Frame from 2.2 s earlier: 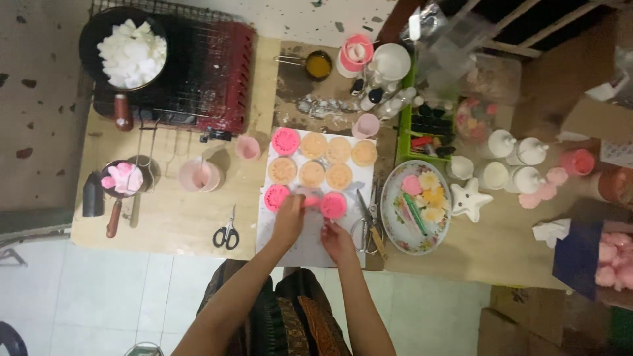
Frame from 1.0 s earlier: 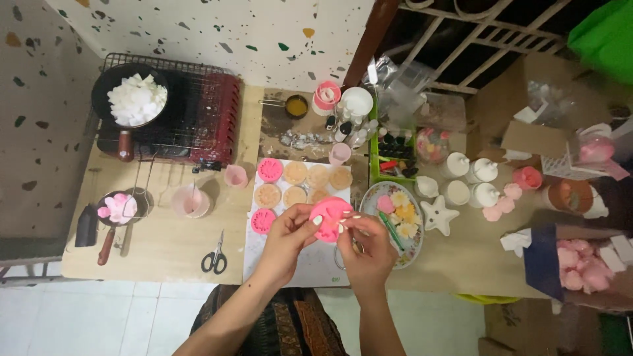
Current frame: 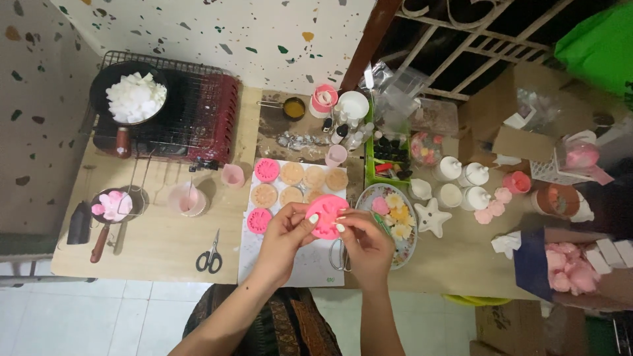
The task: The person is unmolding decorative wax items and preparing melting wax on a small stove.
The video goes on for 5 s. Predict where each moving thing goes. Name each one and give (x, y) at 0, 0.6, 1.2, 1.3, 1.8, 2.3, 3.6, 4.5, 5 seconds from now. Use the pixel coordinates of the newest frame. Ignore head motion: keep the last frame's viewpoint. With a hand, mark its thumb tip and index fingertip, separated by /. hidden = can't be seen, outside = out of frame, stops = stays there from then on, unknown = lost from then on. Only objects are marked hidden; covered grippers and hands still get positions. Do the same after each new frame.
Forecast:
pink round silicone mold: (327, 217) (331, 222) (295, 212) (300, 214) (303, 219) (313, 220) (335, 230) stops
thin wooden skewer: hidden hidden hidden hidden hidden hidden (402, 275) (375, 269) (370, 264)
left hand: (313, 218)/(316, 210) (325, 229)/(321, 214) (289, 214)/(284, 202) (292, 217)/(291, 207) (295, 221)/(292, 210) (306, 221)/(302, 209) (328, 236)/(323, 217) (326, 229)/(321, 218) (327, 228)/(321, 215)
right hand: (342, 227)/(345, 219) (339, 228)/(340, 221) (401, 261)/(402, 257) (401, 257)/(405, 251) (416, 240)/(413, 235) (409, 238)/(406, 233) (355, 249)/(364, 247) (347, 243)/(351, 243) (346, 242)/(350, 241)

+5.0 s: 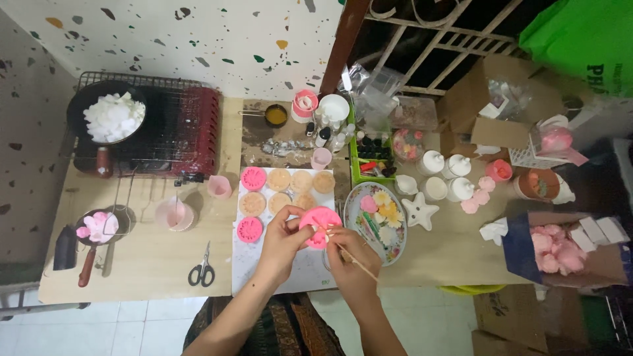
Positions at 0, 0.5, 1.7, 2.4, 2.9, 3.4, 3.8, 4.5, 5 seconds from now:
pink round silicone mold: (319, 227) (322, 224) (321, 225) (290, 247) (287, 233) (283, 229) (292, 226) (281, 228) (281, 228)
thin wooden skewer: (355, 260) (355, 238) hidden hidden hidden hidden hidden hidden hidden
left hand: (312, 228)/(306, 216) (313, 221)/(310, 214) (313, 221)/(310, 216) (287, 237)/(284, 236) (251, 261)/(255, 264) (251, 263)/(254, 265) (226, 320)/(229, 319) unknown
right hand: (330, 241)/(334, 240) (345, 236)/(339, 227) (333, 227)/(335, 223) (301, 251)/(301, 254) (293, 240)/(296, 245) (285, 235)/(294, 233) (296, 233)/(301, 238) (306, 233)/(308, 238) (331, 233)/(337, 227)

